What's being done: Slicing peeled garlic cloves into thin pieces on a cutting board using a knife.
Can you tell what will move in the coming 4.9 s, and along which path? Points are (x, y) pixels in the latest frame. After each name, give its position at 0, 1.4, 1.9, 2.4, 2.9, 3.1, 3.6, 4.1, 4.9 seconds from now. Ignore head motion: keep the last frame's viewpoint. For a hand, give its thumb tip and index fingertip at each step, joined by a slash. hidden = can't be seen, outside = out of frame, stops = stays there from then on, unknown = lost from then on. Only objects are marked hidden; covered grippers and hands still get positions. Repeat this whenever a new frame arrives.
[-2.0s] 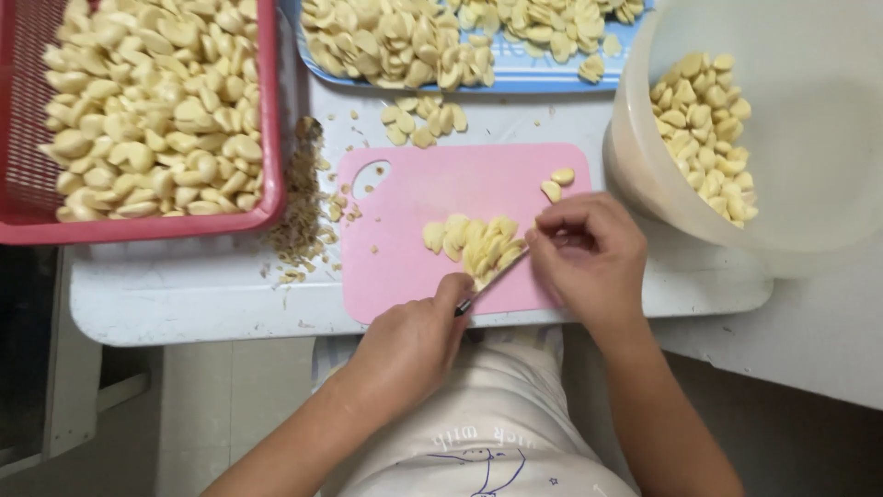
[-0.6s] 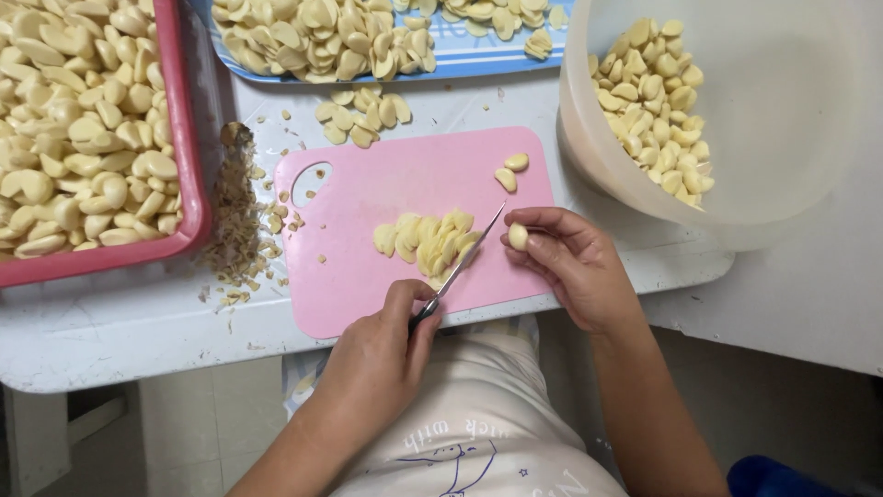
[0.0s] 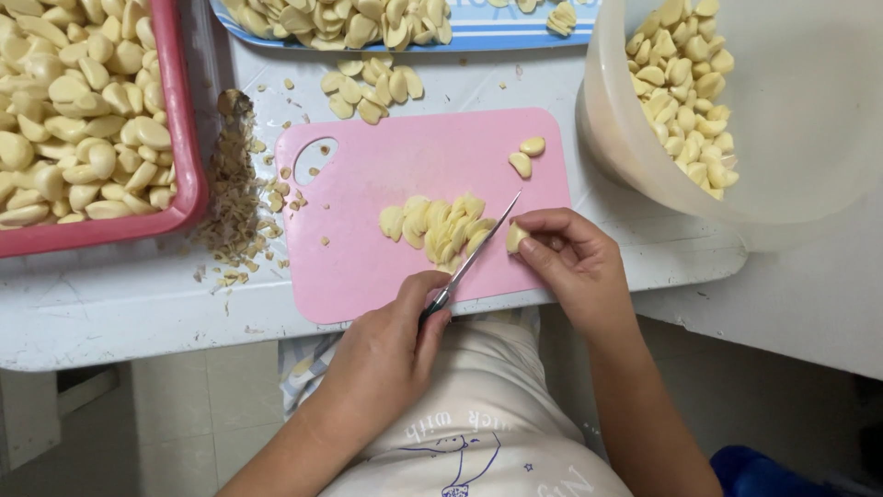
small paring knife: (466, 264) (479, 265) (476, 272) (476, 272) (484, 263) (492, 250) (488, 258) (481, 270) (479, 259)
left hand: (446, 315)/(444, 282) (440, 336)/(455, 289) (435, 346)/(451, 293) (428, 355)/(450, 295) (439, 343)/(461, 284) (448, 328)/(471, 269) (445, 332)/(463, 282) (427, 352)/(453, 291) (442, 325)/(457, 280)

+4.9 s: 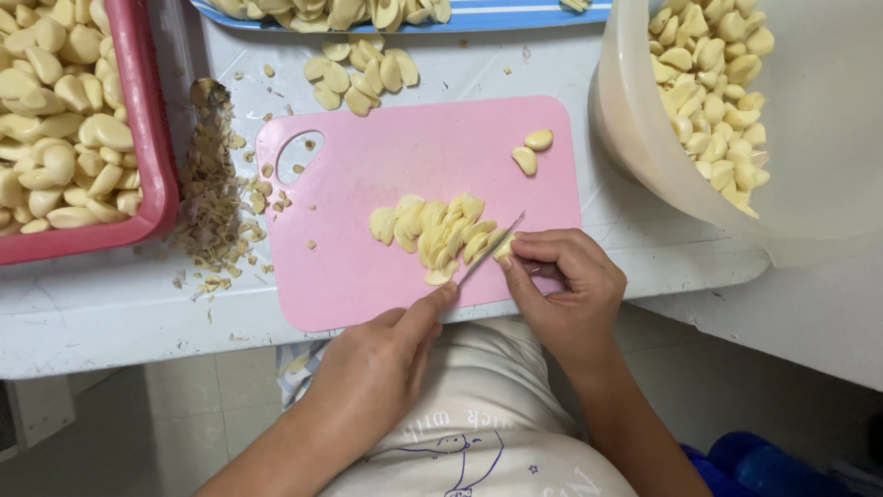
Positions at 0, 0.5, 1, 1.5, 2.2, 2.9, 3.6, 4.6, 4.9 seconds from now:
small paring knife: (475, 265) (476, 276) (477, 274) (485, 262) (477, 278) (485, 268) (485, 262) (487, 265) (498, 253)
left hand: (434, 334)/(450, 287) (420, 359)/(448, 300) (420, 359)/(451, 295) (424, 342)/(460, 283) (420, 359)/(447, 302) (424, 350)/(457, 289) (441, 337)/(459, 287) (427, 349)/(460, 287) (437, 335)/(470, 276)

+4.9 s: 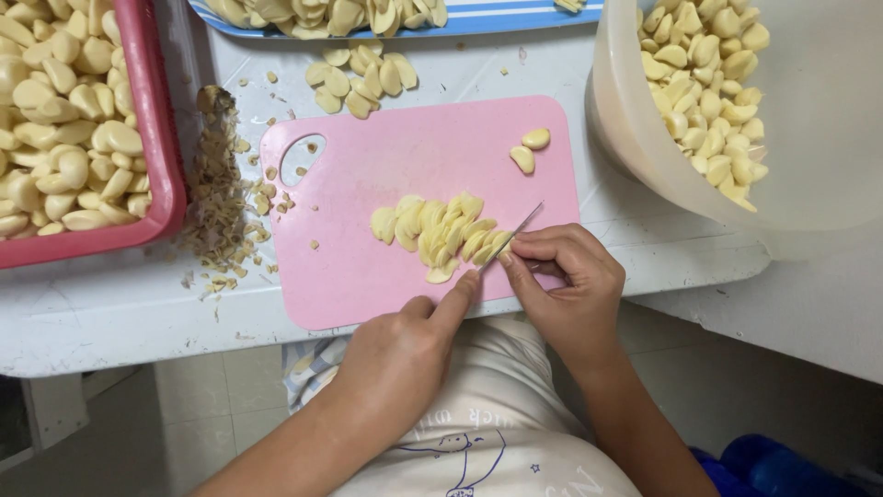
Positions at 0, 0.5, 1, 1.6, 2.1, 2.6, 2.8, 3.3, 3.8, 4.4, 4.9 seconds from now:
small paring knife: (497, 253) (471, 273) (482, 264) (475, 281) (486, 267) (485, 263) (474, 264) (479, 278) (483, 273) (496, 255) (481, 270)
left hand: (438, 334)/(469, 275) (430, 333)/(449, 292) (424, 343)/(457, 281) (426, 360)/(450, 303) (430, 349)/(461, 287) (425, 342)/(459, 281) (424, 338)/(448, 288) (422, 358)/(453, 298) (437, 346)/(460, 292) (431, 340)/(471, 276) (416, 356)/(455, 291)

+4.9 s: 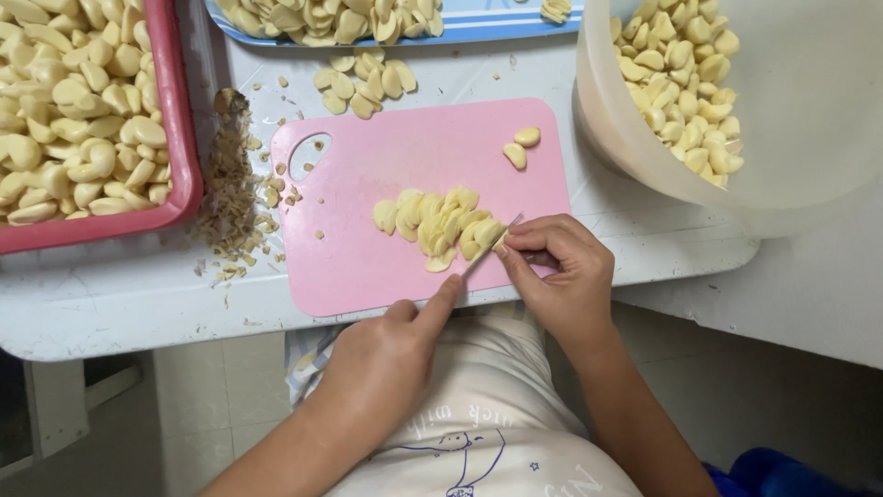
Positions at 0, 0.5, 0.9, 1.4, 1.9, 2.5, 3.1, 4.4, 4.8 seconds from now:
small paring knife: (477, 260) (489, 249) (481, 249) (479, 265) (485, 261) (496, 244) (453, 276) (465, 269) (471, 265)
peeled garlic clove: (526, 137) (526, 137) (526, 137) (526, 137) (526, 137) (526, 137) (526, 137) (521, 221) (509, 233)
left hand: (416, 343)/(453, 280) (425, 330)/(464, 268) (421, 328)/(458, 267) (418, 344)/(454, 285) (427, 338)/(460, 281) (434, 324)/(472, 263) (439, 306)/(453, 267) (442, 317)/(442, 280) (442, 318)/(445, 276)
right hand: (499, 246)/(508, 244) (500, 246)/(508, 246) (500, 245)/(511, 247) (501, 245)/(508, 247) (501, 244)/(508, 246) (502, 243)/(509, 243) (493, 241)/(500, 230) (522, 223)/(518, 210) (511, 241)/(515, 224)

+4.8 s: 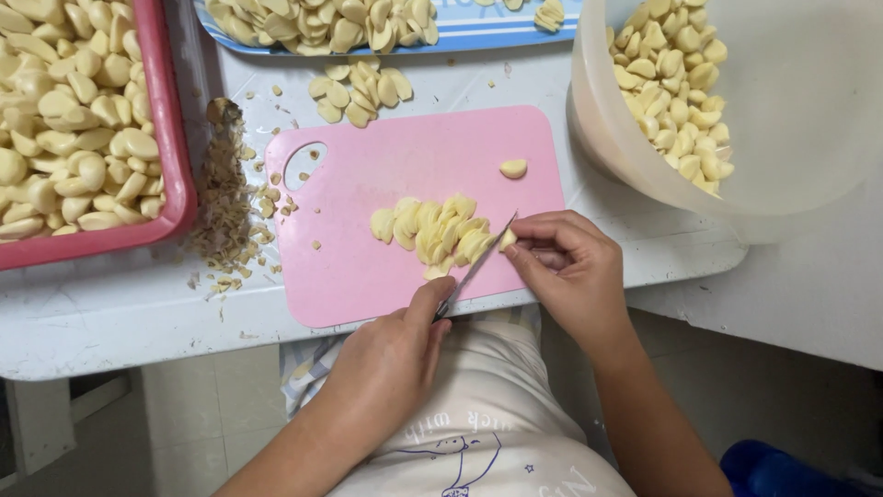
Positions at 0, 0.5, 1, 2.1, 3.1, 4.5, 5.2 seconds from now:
small paring knife: (470, 273) (477, 267) (477, 272) (483, 266) (492, 255) (485, 266) (483, 268)
left hand: (443, 327)/(444, 284) (440, 336)/(453, 292) (436, 347)/(455, 293) (436, 345)/(459, 288) (434, 344)/(470, 275) (438, 342)/(462, 287) (428, 348)/(458, 290)

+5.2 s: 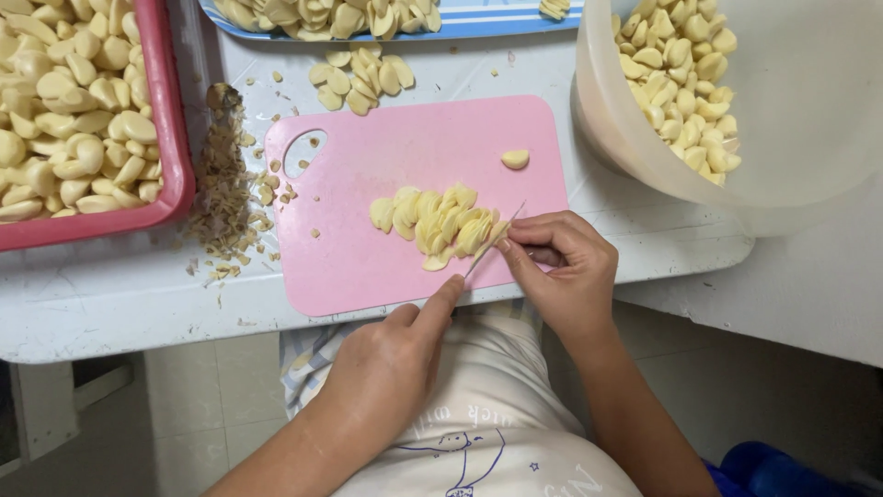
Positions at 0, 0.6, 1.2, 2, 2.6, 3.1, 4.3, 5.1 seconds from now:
small paring knife: (480, 258) (479, 263) (483, 252) (476, 267) (489, 248) (478, 254) (483, 257) (498, 241)
left hand: (424, 338)/(455, 280) (425, 344)/(455, 285) (426, 333)/(458, 271) (425, 344)/(451, 285) (435, 328)/(467, 268) (428, 328)/(454, 276) (443, 324)/(461, 278) (447, 317)/(473, 264)

